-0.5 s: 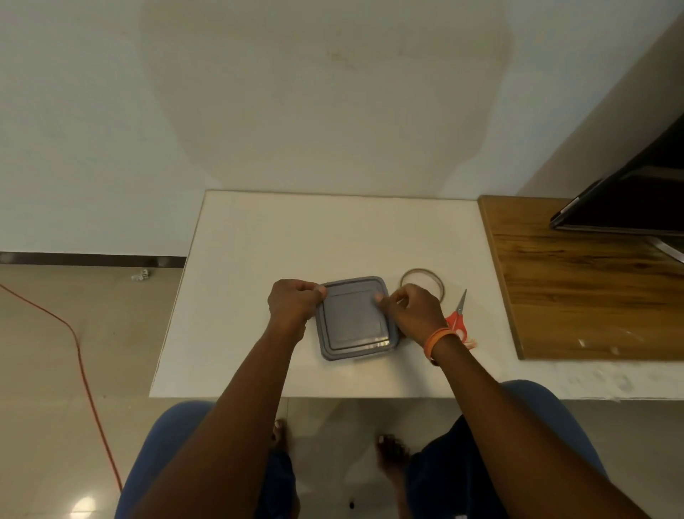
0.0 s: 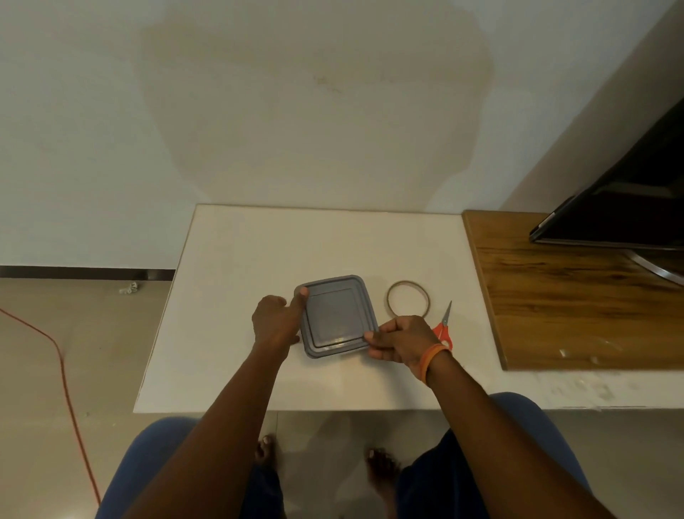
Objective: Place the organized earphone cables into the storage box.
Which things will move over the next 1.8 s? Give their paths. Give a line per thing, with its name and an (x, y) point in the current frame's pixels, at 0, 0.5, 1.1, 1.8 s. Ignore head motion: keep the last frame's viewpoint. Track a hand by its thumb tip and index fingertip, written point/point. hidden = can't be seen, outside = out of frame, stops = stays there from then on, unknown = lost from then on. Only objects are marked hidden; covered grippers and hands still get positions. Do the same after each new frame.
grey lidded storage box: (336, 316) (373, 246) (380, 236) (380, 236)
thin brown tape roll: (407, 301) (407, 301) (410, 301) (372, 312)
left hand: (305, 287)/(294, 315) (354, 268)/(338, 253) (354, 243)/(326, 239) (374, 337)/(374, 305)
right hand: (367, 338)/(375, 335) (399, 263)/(408, 257) (389, 306)/(421, 280) (423, 331)/(445, 312)

